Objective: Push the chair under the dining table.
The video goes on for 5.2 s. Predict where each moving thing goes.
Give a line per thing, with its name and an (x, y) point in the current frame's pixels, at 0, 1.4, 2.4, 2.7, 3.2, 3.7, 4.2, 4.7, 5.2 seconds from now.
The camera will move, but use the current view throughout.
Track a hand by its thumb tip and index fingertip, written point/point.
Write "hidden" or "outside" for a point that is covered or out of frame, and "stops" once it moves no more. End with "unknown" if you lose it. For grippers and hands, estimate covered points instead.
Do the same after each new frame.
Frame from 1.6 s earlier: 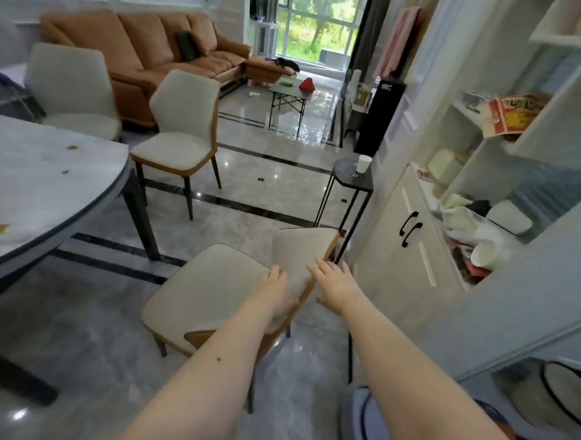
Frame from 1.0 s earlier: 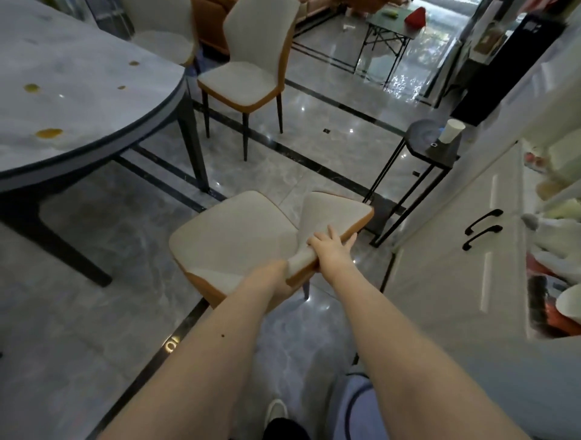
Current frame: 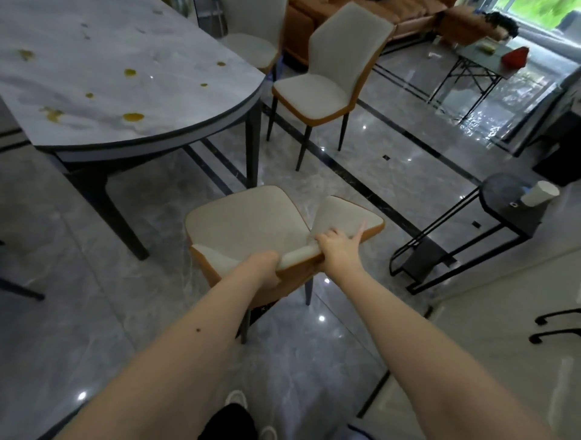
grey and orange dining chair: (272, 243) (244, 195) (223, 181) (262, 155) stops
left hand: (280, 278)/(275, 260) (242, 199)/(246, 190) (270, 154)/(264, 135) (325, 120)/(318, 105) (367, 80)/(364, 68) (400, 56)/(397, 47) (407, 28)/(404, 21) (383, 20)/(374, 19) (380, 21)/(365, 26)
right hand: (319, 260)/(316, 241) (288, 179)/(273, 169) (293, 147)/(277, 123) (342, 119)/(332, 95) (385, 79)/(381, 62) (414, 55)/(415, 41) (422, 29)/(421, 16) (397, 10)/(390, 1) (369, 10)/(360, 8)

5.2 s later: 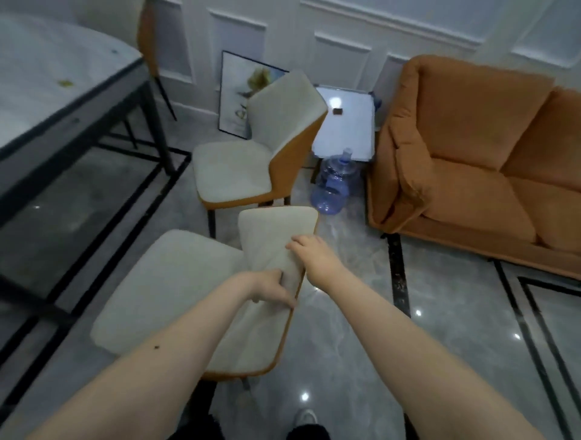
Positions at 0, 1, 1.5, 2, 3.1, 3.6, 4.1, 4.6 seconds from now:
grey and orange dining chair: (222, 286) (219, 291) (218, 291) (193, 270) (103, 221) stops
left hand: (299, 303)/(281, 277) (291, 317)/(262, 313) (286, 298)/(259, 308) (245, 273)/(219, 281) (107, 200)/(77, 205) (89, 196)/(51, 189) (185, 160)/(164, 148) (301, 116)/(284, 107)
right hand: (301, 255)/(287, 237) (300, 272)/(280, 260) (294, 260)/(279, 257) (260, 233)/(239, 233) (136, 173)/(108, 169) (120, 174)/(85, 157) (206, 145)/(184, 123) (316, 115)/(306, 97)

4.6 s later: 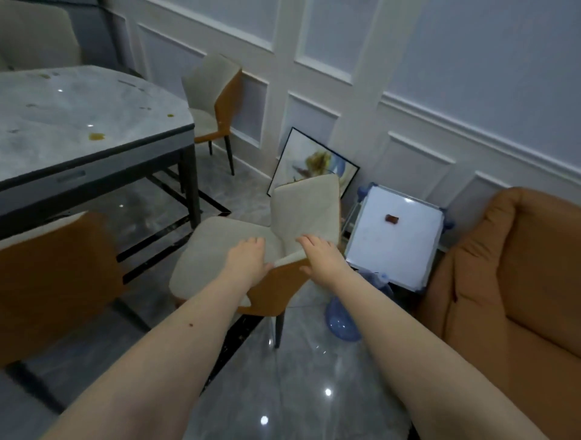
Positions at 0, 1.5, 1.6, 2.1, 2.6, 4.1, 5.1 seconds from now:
grey and orange dining chair: (263, 249) (252, 253) (251, 251) (229, 254) (203, 239) (177, 224) (171, 216)
left hand: (275, 260)/(261, 239) (332, 230)/(324, 223) (332, 230)/(324, 223) (295, 230)/(285, 221) (228, 215)/(223, 208) (176, 193)/(173, 187) (182, 172)/(170, 164)
right hand: (300, 264)/(296, 233) (333, 214)/(318, 203) (332, 214)/(320, 204) (301, 221)/(295, 206) (246, 207)/(237, 192) (201, 193)/(196, 183) (205, 171)/(190, 158)

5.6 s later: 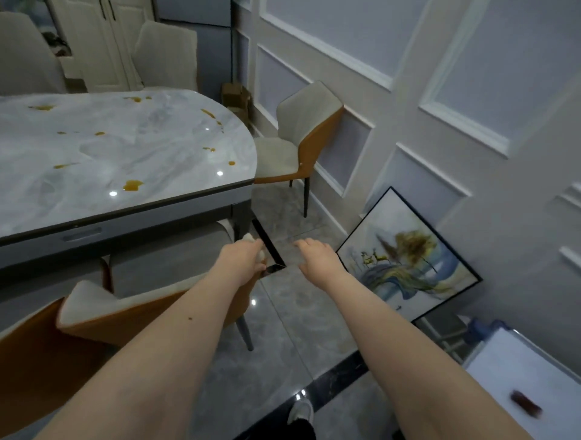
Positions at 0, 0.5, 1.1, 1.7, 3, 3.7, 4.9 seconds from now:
grey and orange dining chair: (295, 141) (295, 141) (295, 141) (295, 127) (286, 142) (265, 152) (244, 139)
left hand: (264, 262)/(260, 247) (343, 209)/(336, 200) (338, 145)/(331, 141) (331, 113)/(324, 109) (313, 128)/(310, 128) (297, 139)/(292, 137) (289, 83)/(286, 84)
right hand: (300, 262)/(296, 242) (374, 213)/(372, 199) (357, 148)/(354, 139) (343, 108)/(340, 103) (321, 113)/(318, 108) (300, 119)/(295, 114) (300, 83)/(295, 81)

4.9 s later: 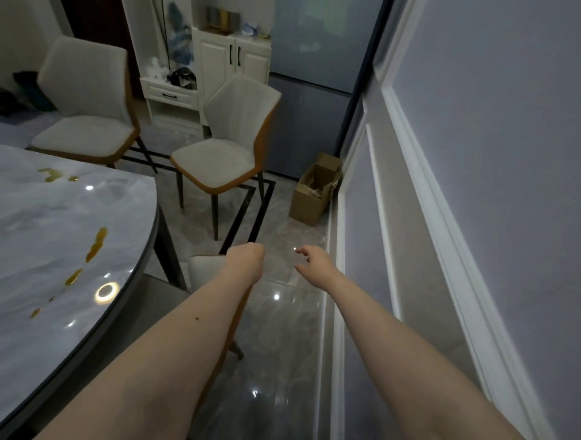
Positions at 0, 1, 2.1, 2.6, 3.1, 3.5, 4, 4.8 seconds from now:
grey and orange dining chair: (227, 141) (227, 141) (227, 141) (232, 138) (229, 145) (226, 146) (194, 156) (175, 163)
left hand: (256, 258)/(258, 253) (242, 177)/(239, 176) (268, 103)/(265, 103) (278, 105)/(268, 103) (274, 109)/(266, 109) (270, 112)/(264, 112) (241, 120)/(234, 119) (234, 121)/(217, 122)
right hand: (294, 263)/(297, 249) (266, 180)/(264, 173) (279, 100)/(277, 96) (271, 85)/(268, 80) (264, 89)/(262, 85) (262, 94)/(259, 87) (232, 100)/(229, 91) (216, 103)/(213, 99)

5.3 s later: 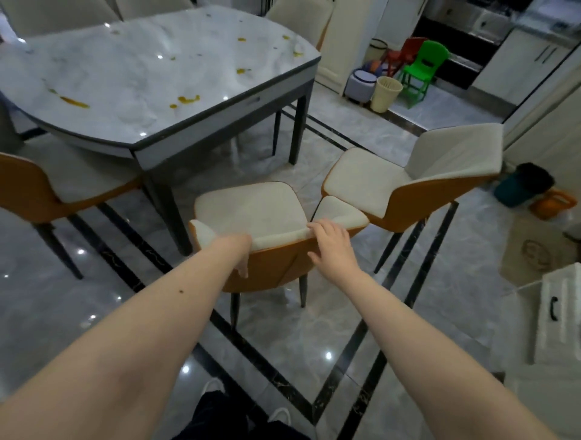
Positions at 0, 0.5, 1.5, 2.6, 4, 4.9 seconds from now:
grey and orange dining chair: (268, 236) (268, 229) (268, 182) (247, 177) (296, 178) (296, 178)
left hand: (249, 274)/(241, 246) (258, 254)/(255, 241) (279, 180)/(272, 176) (245, 170)/(244, 161) (489, 153)/(480, 156) (501, 152)/(481, 155)
right hand: (309, 250)/(309, 224) (310, 239)/(300, 224) (320, 168)/(306, 158) (286, 159)/(275, 143) (515, 178)/(515, 154) (498, 148)/(486, 136)

